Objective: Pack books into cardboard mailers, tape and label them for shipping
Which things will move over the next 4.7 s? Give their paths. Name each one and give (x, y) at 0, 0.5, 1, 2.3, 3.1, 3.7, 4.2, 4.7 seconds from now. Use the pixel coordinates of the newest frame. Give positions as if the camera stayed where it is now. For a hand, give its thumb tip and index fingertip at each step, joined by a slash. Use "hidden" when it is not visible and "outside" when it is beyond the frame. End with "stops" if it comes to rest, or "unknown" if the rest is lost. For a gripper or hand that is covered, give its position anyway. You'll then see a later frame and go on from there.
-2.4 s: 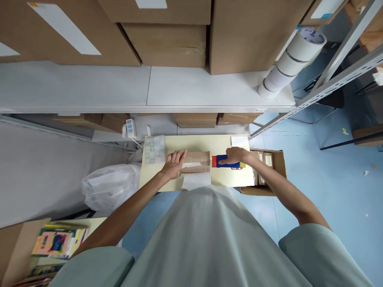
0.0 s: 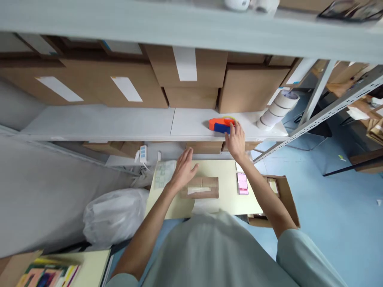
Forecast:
small cardboard box with white labels: (202, 190) (201, 189) (204, 184) (204, 175) (206, 185) (202, 188) (205, 189) (205, 189)
left hand: (196, 164)/(193, 149) (196, 189)/(187, 188) (188, 185)/(189, 187) (190, 182)/(185, 171) (194, 191)/(189, 185) (184, 187)/(181, 188) (185, 190)/(181, 191) (195, 202)/(192, 191)
right hand: (227, 135)/(229, 125) (210, 188)/(218, 185) (219, 182)/(219, 182) (217, 178)/(222, 172) (220, 188)/(223, 184) (224, 185)/(226, 185) (226, 186)/(228, 183) (220, 175)/(220, 181)

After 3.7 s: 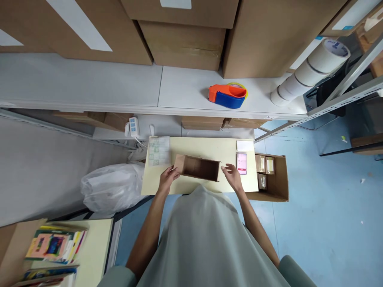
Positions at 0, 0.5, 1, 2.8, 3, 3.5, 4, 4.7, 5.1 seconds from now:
small cardboard box with white labels: (199, 168) (202, 170) (202, 170) (196, 172) (195, 171) (214, 171) (214, 171) (205, 171) (204, 170)
book wrapped in white foam: (159, 151) (159, 151) (159, 151) (159, 149) (159, 151) (181, 159) (201, 170) (204, 165) (206, 171)
left hand: (178, 167)/(176, 166) (180, 170)/(176, 169) (191, 182)/(187, 170) (164, 154)/(153, 149) (163, 156)/(154, 148) (188, 167)/(178, 155) (200, 180)/(189, 163) (187, 171)/(192, 161) (198, 173)/(202, 168)
right hand: (223, 167)/(225, 166) (225, 168)/(226, 164) (219, 156)/(218, 161) (208, 171)/(212, 172) (198, 167)/(202, 165) (195, 169)/(198, 159) (208, 181)/(206, 170) (217, 176)/(222, 166) (217, 182)/(223, 164)

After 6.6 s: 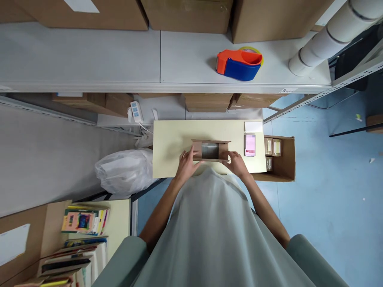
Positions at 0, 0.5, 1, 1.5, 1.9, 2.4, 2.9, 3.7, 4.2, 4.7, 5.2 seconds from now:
orange and blue tape dispenser: (239, 65) (239, 65) (239, 65) (239, 65) (239, 65) (238, 64) (222, 111) (206, 142) (207, 148) (209, 151) (202, 166)
left hand: (202, 161)/(195, 144) (194, 152)/(196, 147) (196, 149)/(198, 144) (197, 147)/(199, 144) (203, 106)/(207, 104) (195, 92)/(205, 88) (183, 132)/(182, 120) (181, 154)/(180, 147) (182, 156)/(183, 150) (182, 159)/(185, 152) (179, 160)/(185, 164)
right hand: (222, 159)/(222, 154) (229, 155)/(226, 151) (231, 149)/(229, 146) (229, 148)/(228, 151) (244, 87)/(247, 76) (232, 75)/(240, 61) (219, 125)/(226, 110) (204, 155)/(209, 139) (203, 160)/(209, 145) (205, 163)/(212, 148) (198, 174)/(210, 167)

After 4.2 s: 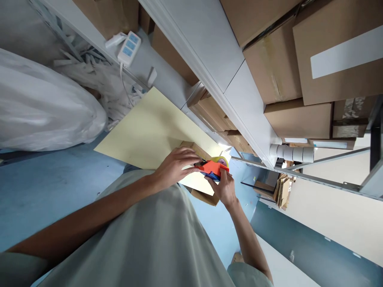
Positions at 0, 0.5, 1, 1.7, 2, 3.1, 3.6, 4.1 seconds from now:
orange and blue tape dispenser: (212, 168) (211, 171) (199, 181) (213, 166) (210, 161) (205, 161) (207, 162) (212, 167)
left hand: (202, 168)/(203, 163) (201, 171)/(203, 165) (193, 169)/(189, 172) (185, 149)/(182, 151) (187, 149)/(184, 150) (188, 158)/(194, 150) (190, 156)/(197, 153) (186, 159)/(193, 148)
right hand: (205, 177)/(216, 167) (204, 180)/(214, 170) (196, 188)/(206, 185) (208, 167)/(220, 174) (204, 161)/(217, 168) (199, 162)/(212, 167) (202, 163)/(214, 167) (207, 167)/(215, 171)

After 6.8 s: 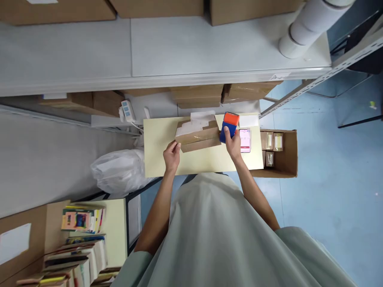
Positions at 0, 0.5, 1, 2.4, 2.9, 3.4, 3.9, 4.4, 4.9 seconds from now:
small cardboard box with white labels: (198, 134) (182, 146) (182, 146) (183, 142) (183, 142) (183, 142) (182, 144) (181, 145) (182, 149)
orange and blue tape dispenser: (229, 128) (207, 155) (211, 160) (215, 153) (215, 153) (214, 153) (214, 153) (212, 154) (204, 162)
left hand: (180, 144)/(181, 144) (168, 162)/(170, 157) (164, 161)/(166, 153) (186, 142)/(177, 131) (188, 144)/(180, 132) (188, 145)/(179, 134) (193, 139)/(183, 130) (200, 138)/(185, 132) (198, 148)/(191, 139)
right hand: (226, 128)/(226, 132) (199, 153)/(202, 160) (206, 164)/(216, 159) (213, 160)/(216, 150) (211, 160)/(216, 150) (210, 160)/(215, 151) (210, 160)/(214, 152) (213, 158)/(211, 154) (207, 165)/(203, 164)

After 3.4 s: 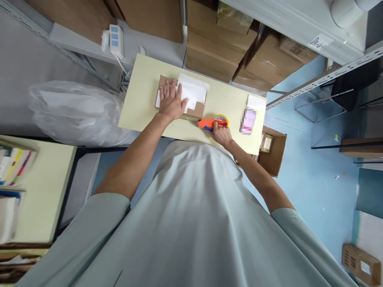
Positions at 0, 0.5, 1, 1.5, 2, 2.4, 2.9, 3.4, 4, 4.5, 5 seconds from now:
small cardboard box with white labels: (182, 98) (180, 101) (179, 102) (178, 106) (178, 106) (179, 105) (176, 107) (177, 105) (178, 104) stops
orange and blue tape dispenser: (214, 124) (213, 125) (210, 125) (199, 131) (218, 112) (218, 111) (219, 110) (217, 110) (193, 127) (217, 104) (218, 113)
left hand: (190, 98)/(182, 84) (197, 96)/(187, 82) (205, 99)/(188, 86) (199, 109)/(194, 97) (200, 109)/(194, 95) (201, 101)/(200, 102) (137, 91)/(130, 85) (183, 83)/(169, 80) (197, 99)/(195, 91) (197, 99)/(196, 92) (196, 93)/(191, 84)
right hand: (208, 129)/(215, 123) (208, 129)/(213, 124) (211, 129)/(210, 125) (202, 134)/(198, 134) (221, 115)/(218, 113) (218, 115)/(219, 113) (218, 113)/(218, 112) (220, 115)/(216, 110) (195, 130)/(191, 132) (220, 108)/(217, 106) (221, 116)/(217, 114)

